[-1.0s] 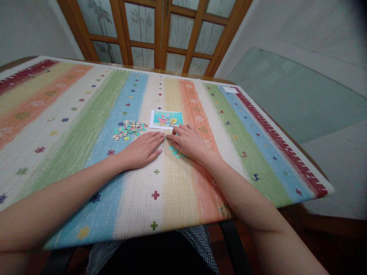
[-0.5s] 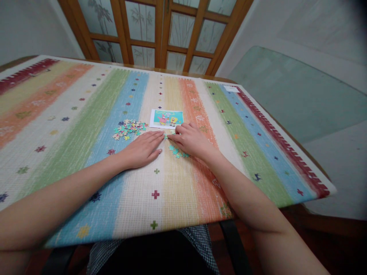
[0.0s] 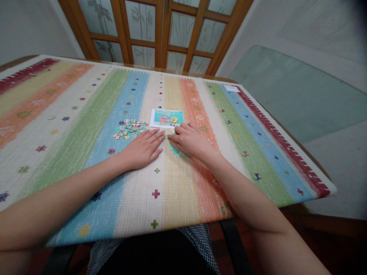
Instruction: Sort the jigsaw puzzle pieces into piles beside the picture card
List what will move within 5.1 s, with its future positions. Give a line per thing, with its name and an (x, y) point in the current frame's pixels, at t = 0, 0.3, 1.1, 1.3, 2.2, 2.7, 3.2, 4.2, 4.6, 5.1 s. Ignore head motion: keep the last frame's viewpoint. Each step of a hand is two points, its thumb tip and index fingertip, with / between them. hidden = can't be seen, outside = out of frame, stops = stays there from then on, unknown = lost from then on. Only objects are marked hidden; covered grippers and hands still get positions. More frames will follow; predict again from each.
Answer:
right hand: (172, 140)/(170, 139) (172, 140)/(170, 138) (172, 139)/(170, 138) (171, 139)/(170, 139) (176, 138)/(172, 139) (194, 128)/(187, 127) (198, 128)/(190, 127) (194, 131)/(188, 130) (196, 130)/(188, 131) (192, 141)/(185, 140)

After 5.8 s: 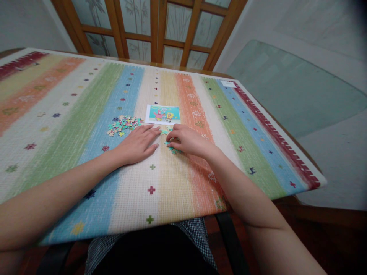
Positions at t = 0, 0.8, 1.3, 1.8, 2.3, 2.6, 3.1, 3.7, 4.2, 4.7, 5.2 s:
turquoise jigsaw piece: (168, 144) (172, 131) (174, 129) (172, 133) (174, 129) (180, 130) (178, 127) (168, 131) (170, 133) (169, 129) (182, 123)
right hand: (169, 144)/(167, 143) (174, 133)/(170, 132) (174, 131)/(174, 130) (173, 134)/(174, 134) (175, 132)/(174, 131) (180, 132)/(179, 132) (177, 128)/(181, 128) (172, 132)/(166, 132) (173, 134)/(171, 135) (169, 131)/(167, 131) (185, 125)/(181, 123)

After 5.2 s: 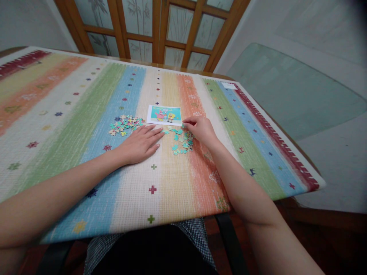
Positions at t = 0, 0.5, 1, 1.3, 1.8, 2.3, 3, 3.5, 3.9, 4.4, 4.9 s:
turquoise jigsaw piece: (183, 124) (191, 126) stops
right hand: (186, 125)/(182, 123) (193, 124)/(190, 124) (195, 129)/(190, 130) (187, 140)/(182, 137) (177, 150)/(175, 145) (193, 145)/(188, 147) (196, 131)/(190, 130) (191, 150)/(188, 148) (189, 154)/(186, 151) (192, 150)/(187, 154) (192, 152)/(185, 152)

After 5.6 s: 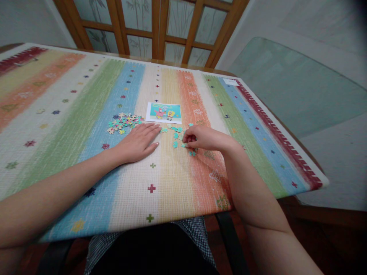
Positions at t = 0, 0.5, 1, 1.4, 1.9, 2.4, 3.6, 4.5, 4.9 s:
multicolored jigsaw piece: hidden hidden hidden (193, 141) (194, 140) (193, 140) (183, 124) (188, 127) (188, 127)
right hand: (190, 146)/(186, 146) (202, 130)/(196, 132) (201, 136)/(195, 138) (195, 144)/(192, 141) (197, 142)/(193, 140) (196, 142)/(197, 141) (181, 124)/(189, 124) (189, 126)/(193, 128) (190, 127)/(188, 127)

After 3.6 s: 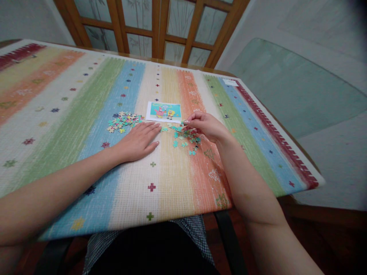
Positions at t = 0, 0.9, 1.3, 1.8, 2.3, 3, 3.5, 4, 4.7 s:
right hand: (182, 123)/(189, 123) (189, 126)/(193, 128) (190, 127)/(188, 126) (193, 132)/(189, 133) (187, 137)/(186, 136) (188, 136)/(185, 135) (189, 135)/(184, 134) (187, 137)/(185, 136) (182, 136)/(185, 133)

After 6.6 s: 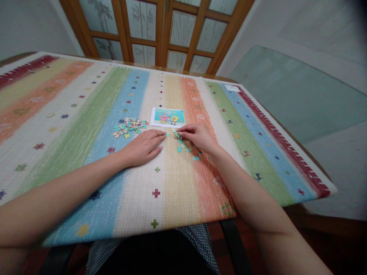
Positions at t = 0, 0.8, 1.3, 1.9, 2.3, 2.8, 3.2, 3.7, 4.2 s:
turquoise patterned jigsaw piece: (176, 132) (192, 126) (194, 129) (194, 129) (194, 129) hidden hidden hidden hidden
turquoise and yellow jigsaw piece: hidden hidden hidden hidden (195, 145) (189, 142) (189, 142) (183, 133) (176, 132)
right hand: (179, 134)/(175, 133) (195, 125)/(191, 124) (201, 122)/(198, 120) (203, 128)/(204, 130) (200, 147)/(196, 146) (192, 142)/(190, 142) (190, 143)/(188, 142) (182, 133)/(183, 133) (175, 132)/(176, 130)

